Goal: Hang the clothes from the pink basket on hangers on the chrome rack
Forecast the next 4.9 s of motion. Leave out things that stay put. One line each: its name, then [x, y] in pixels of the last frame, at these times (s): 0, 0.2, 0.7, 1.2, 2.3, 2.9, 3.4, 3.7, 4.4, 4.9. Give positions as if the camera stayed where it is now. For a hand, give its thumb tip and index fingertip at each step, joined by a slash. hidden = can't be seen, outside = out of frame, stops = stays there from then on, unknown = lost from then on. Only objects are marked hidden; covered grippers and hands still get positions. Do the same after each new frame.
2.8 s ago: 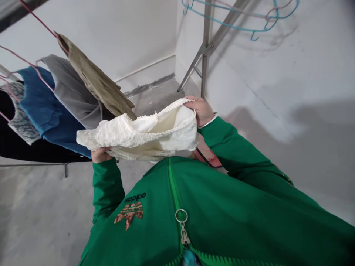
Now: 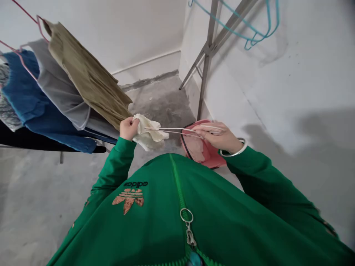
cream lace top: [149, 133] [154, 134] [163, 142] [158, 135] [152, 140] [150, 134] [152, 134] [159, 137] [173, 128] [171, 124]
pale pink hanger: [183, 131] [180, 134] [177, 127] [170, 115] [148, 122] [144, 117] [147, 119] [149, 121] [159, 105] [165, 97]
left hand: [138, 119]/[138, 123] [144, 121]/[145, 122] [161, 131]/[162, 131] [147, 122]/[148, 124] [128, 129]/[129, 129] [123, 124]/[126, 123] [128, 125]/[130, 125] [133, 127]/[135, 124] [127, 121]/[128, 122] [128, 113]/[125, 116]
right hand: [195, 131]/[192, 132] [187, 133]/[183, 135] [171, 129]/[172, 133] [165, 145]/[162, 141] [177, 136]/[177, 133] [184, 126]/[185, 108] [182, 119]/[179, 119] [176, 121]/[173, 120] [197, 107]/[194, 105] [202, 105]/[199, 102]

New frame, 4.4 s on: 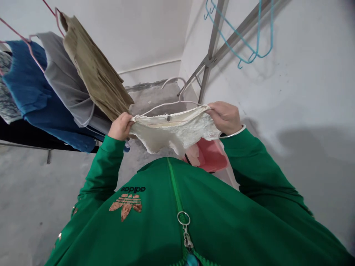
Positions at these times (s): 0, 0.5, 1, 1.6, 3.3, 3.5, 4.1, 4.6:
cream lace top: [173, 132] [174, 127] [186, 137] [171, 101] [129, 76] stops
pale pink hanger: [177, 104] [183, 97] [185, 99] [153, 24] hidden hidden hidden hidden
white short-sleeved top: hidden hidden hidden hidden [199, 140] [197, 141] [195, 136] [188, 122]
left hand: [133, 120]/[134, 121] [137, 112]/[132, 115] [137, 112]/[133, 113] [143, 142]/[145, 139] [171, 169]/[170, 170] [165, 173]/[165, 175] [183, 157]/[181, 159] [167, 120]/[174, 122]
right hand: [205, 111]/[200, 109] [210, 109]/[206, 107] [224, 120]/[220, 126] [202, 67]/[201, 77] unknown

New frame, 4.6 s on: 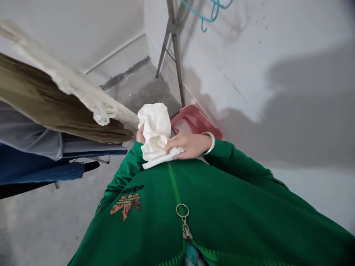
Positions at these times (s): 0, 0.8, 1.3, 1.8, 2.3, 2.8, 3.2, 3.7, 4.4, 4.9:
white short-sleeved top: [155, 134] [141, 155] [124, 161] [108, 168] [129, 161] [143, 181] [140, 175] [146, 179] [122, 172] [114, 176]
left hand: [146, 121]/[154, 119] [143, 158]/[126, 127] unknown
right hand: [173, 160]/[166, 154] [130, 118]/[137, 116] [147, 154]/[128, 131] [144, 144]/[147, 135] [150, 139]/[158, 123] [143, 154]/[151, 137] [158, 134]/[166, 118] [139, 93]/[141, 105] [138, 149]/[134, 114] [147, 140]/[142, 128]

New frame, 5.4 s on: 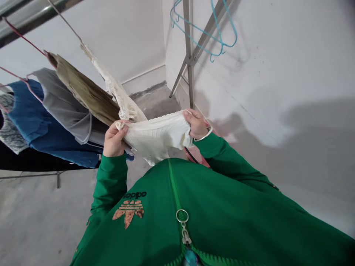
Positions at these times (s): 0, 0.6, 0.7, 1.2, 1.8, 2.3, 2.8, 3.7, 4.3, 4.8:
white short-sleeved top: [158, 137] [171, 131] [165, 138] [156, 150] [151, 152] [153, 134] [162, 137] [160, 141] [151, 142] [157, 138]
blue wire hanger: [199, 31] [199, 31] [199, 31] [199, 31] outside [201, 114] [186, 131] [176, 119] [154, 123] [152, 121]
left hand: [129, 126]/[127, 125] [145, 138]/[144, 139] [134, 137]/[136, 137] [152, 140]/[149, 144] [146, 140]/[148, 146] [146, 122]/[148, 126] [163, 130]/[163, 131] [151, 130]/[151, 130] [137, 132]/[135, 132] [134, 131]/[134, 130]
right hand: [183, 112]/[183, 120] [183, 105]/[186, 114] [181, 111]/[184, 120] [189, 72]/[187, 71] [208, 15]/[202, 24] [204, 117]/[200, 117] [183, 134]/[180, 137] [174, 138]/[173, 135] [176, 142]/[173, 140] [187, 130]/[186, 118]

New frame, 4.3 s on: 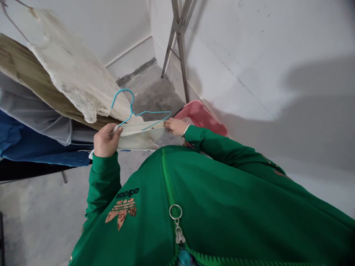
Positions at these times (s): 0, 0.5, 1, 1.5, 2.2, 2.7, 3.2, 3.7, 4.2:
white short-sleeved top: [140, 135] [144, 131] [146, 129] [156, 127] [150, 123] [156, 125] [172, 118] [171, 89] [130, 74]
blue wire hanger: [136, 116] [130, 116] [140, 118] [146, 105] [132, 105] [140, 102] [161, 85] [144, 4] outside
left hand: [120, 128]/[119, 128] [116, 127]/[117, 126] [125, 128]/[126, 127] [118, 137]/[116, 136] [113, 129]/[111, 134] [118, 126]/[118, 128] [124, 130]/[122, 127] [133, 140]/[134, 139] [132, 147]/[134, 147]
right hand: [167, 131]/[164, 129] [176, 118]/[173, 104] [170, 114]/[165, 115] [181, 103]/[177, 105] [189, 100]/[186, 100] [182, 102]/[178, 102] [199, 88]/[197, 92] [188, 52]/[193, 55] [101, 26]/[109, 32]

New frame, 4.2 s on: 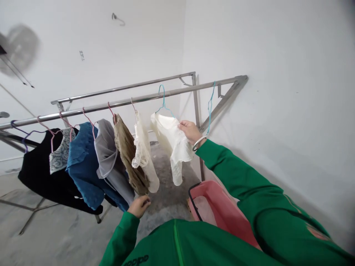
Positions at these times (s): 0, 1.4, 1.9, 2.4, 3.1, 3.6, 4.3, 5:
white garment with blue trim: [204, 211] hidden [214, 199] [234, 182] [202, 209] [151, 212] [142, 220] [169, 232]
left hand: [149, 202]/[150, 204] [178, 250]/[177, 255] [178, 240]/[177, 246] [208, 197]/[206, 183] [178, 202]/[174, 200] [140, 192]/[145, 186] [124, 207]/[122, 205] [162, 209]/[159, 215]

